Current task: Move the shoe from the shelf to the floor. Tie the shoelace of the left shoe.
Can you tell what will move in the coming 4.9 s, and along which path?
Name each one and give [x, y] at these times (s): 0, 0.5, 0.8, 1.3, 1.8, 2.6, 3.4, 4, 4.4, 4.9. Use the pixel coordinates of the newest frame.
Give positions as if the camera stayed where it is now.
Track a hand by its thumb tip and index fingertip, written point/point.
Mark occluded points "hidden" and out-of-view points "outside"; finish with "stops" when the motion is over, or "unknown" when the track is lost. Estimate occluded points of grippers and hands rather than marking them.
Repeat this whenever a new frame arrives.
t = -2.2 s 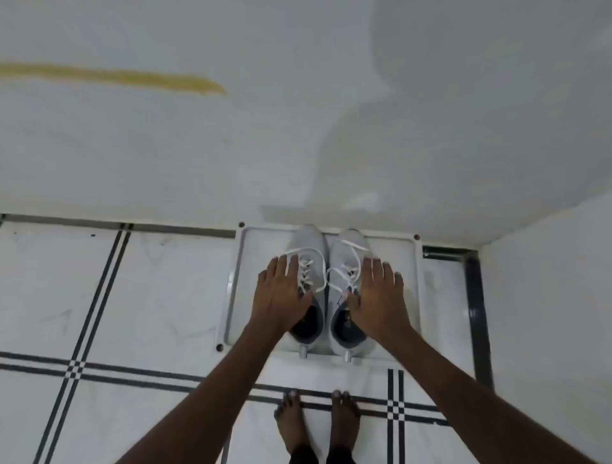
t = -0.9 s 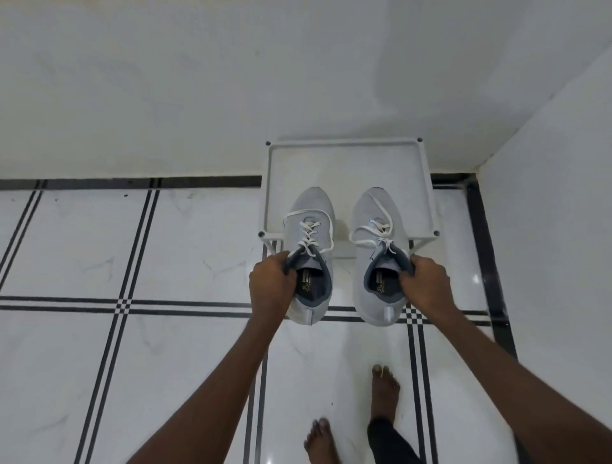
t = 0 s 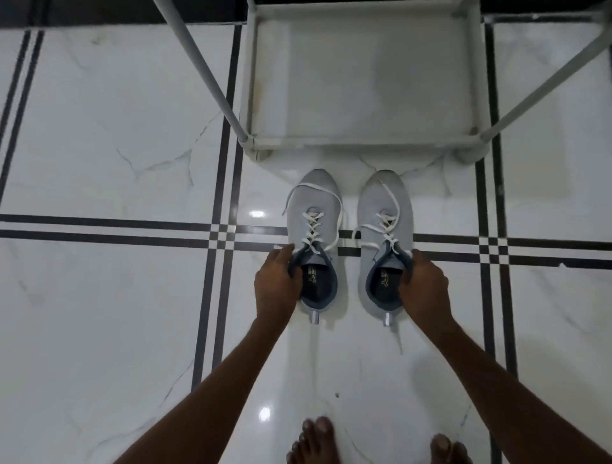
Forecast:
grey sneaker with white laces: [314, 241] [288, 239] [280, 241] [283, 244] [285, 243] [283, 246] [276, 249] [276, 247] stops
left hand: [297, 267]/[295, 247] [274, 255]/[268, 240] [271, 231]/[251, 248] [247, 250]/[241, 242] [258, 241]/[253, 251] [229, 212]/[235, 210] [290, 211]/[294, 220] [262, 205]/[267, 198] [258, 214]/[256, 213] [264, 248]/[263, 227]
right hand: [409, 277]/[411, 267] [311, 254]/[303, 238] [297, 243]/[309, 247] [315, 238]/[324, 244] [315, 246]/[326, 255] [320, 201]/[320, 202] [284, 182]/[284, 166] [286, 217]/[270, 219] [308, 192]/[303, 194] [307, 224]/[298, 219]

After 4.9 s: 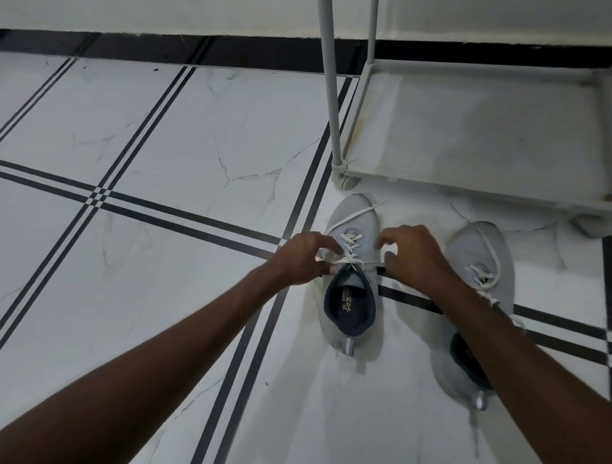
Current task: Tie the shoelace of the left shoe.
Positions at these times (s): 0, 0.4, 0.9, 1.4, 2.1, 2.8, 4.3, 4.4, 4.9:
grey sneaker with white laces: [350, 270] [351, 272] [352, 280] [351, 284] [348, 275] stops
left hand: [335, 271]/[338, 250] [336, 262]/[336, 266] [312, 282]/[316, 290] [306, 250]/[309, 257] [339, 248]/[354, 234] [360, 247]/[359, 250] [321, 275]/[317, 277] [322, 275]/[326, 272] [298, 281]/[304, 293]
right hand: [388, 257]/[378, 250] [365, 259]/[371, 272] [382, 283]/[396, 302] [390, 259]/[383, 271] [365, 243]/[352, 239] [356, 239]/[371, 236] [398, 264]/[396, 266] [396, 263]/[392, 263] [402, 260]/[407, 268]

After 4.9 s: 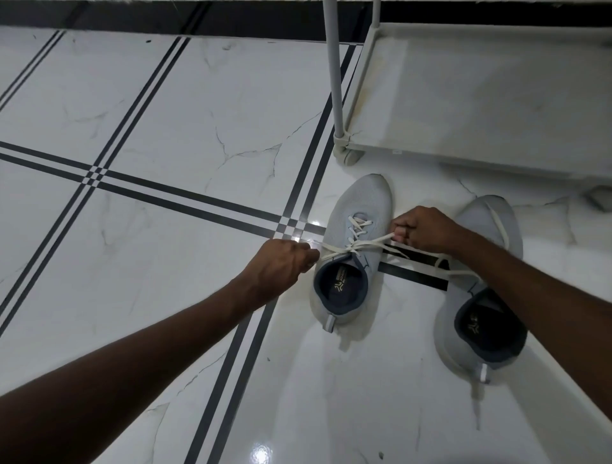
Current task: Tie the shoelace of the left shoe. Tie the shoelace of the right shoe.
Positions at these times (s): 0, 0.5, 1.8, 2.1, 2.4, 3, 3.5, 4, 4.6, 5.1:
grey sneaker with white laces: [486, 285] [486, 285] [486, 285] [497, 283] [503, 284] [521, 291] [506, 282] [501, 285] [515, 279] [514, 279]
left hand: [298, 257]/[304, 269] [319, 237]/[309, 209] [382, 239]/[370, 220] [455, 285]/[471, 251] [462, 257]/[463, 260] [442, 286]/[430, 289] [468, 279]/[465, 287] [440, 273]/[438, 285] [442, 214]/[431, 214] [514, 254]/[508, 251]
right hand: [406, 236]/[411, 243] [384, 239]/[374, 217] [415, 259]/[409, 227] [500, 281]/[508, 273] [519, 282]/[528, 294] [531, 282]/[549, 304] [564, 301]/[581, 315] [530, 300]/[551, 319] outside [568, 218]/[563, 220]

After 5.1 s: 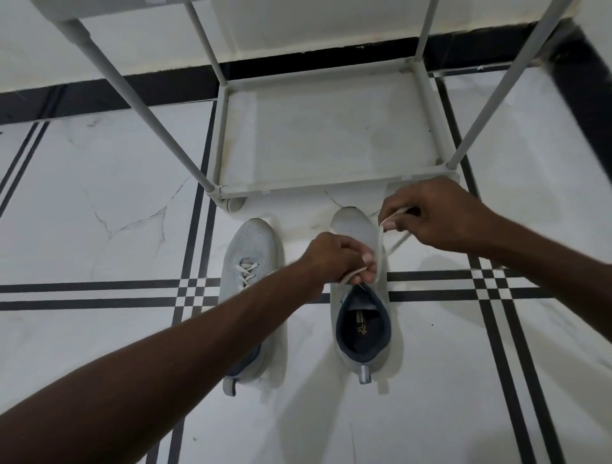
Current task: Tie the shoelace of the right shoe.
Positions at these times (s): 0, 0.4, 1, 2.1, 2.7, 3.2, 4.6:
left hand: [367, 260]/[366, 257] [366, 246]/[372, 236] [352, 255]/[358, 217] [304, 265]/[297, 250] [346, 283]/[342, 282] [315, 302]/[307, 311] [355, 260]/[368, 254]
right hand: [383, 224]/[380, 227] [362, 217]/[356, 217] [373, 253]/[368, 260] [398, 232]/[423, 244] [379, 271]/[381, 281] [392, 294]/[411, 306] [374, 268]/[360, 255]

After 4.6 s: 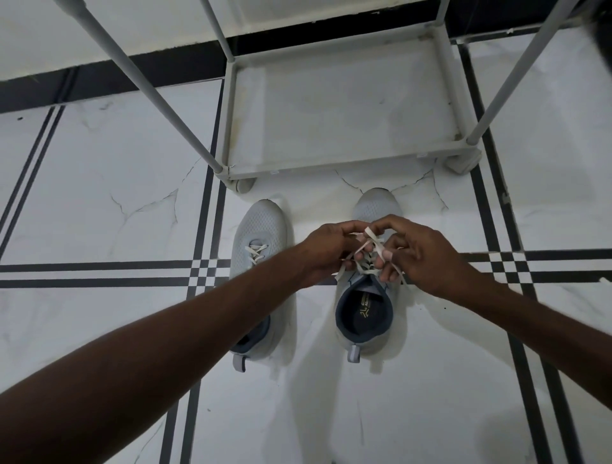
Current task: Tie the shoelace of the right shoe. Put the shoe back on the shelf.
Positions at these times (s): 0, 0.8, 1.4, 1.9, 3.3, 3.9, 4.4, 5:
grey sneaker with white laces: [256, 268] [256, 268] [256, 268] [256, 268] [256, 268] [256, 268] [257, 282] [253, 272]
grey sneaker with white laces: [369, 271] [369, 272] [371, 272] [369, 267] [369, 275] [366, 277] [365, 278] [350, 267]
left hand: [365, 241]/[379, 235] [368, 247]/[378, 250] [374, 253]/[364, 252] [333, 269]/[334, 264] [343, 277]/[339, 276] [353, 284]/[338, 286] [267, 317]/[241, 288] [256, 322]/[254, 296]
right hand: [385, 249]/[370, 235] [381, 254]/[382, 248] [380, 258]/[367, 257] [403, 258]/[412, 264] [374, 279]/[381, 276] [375, 272]/[383, 262] [374, 327]/[388, 311] [380, 316]/[386, 308]

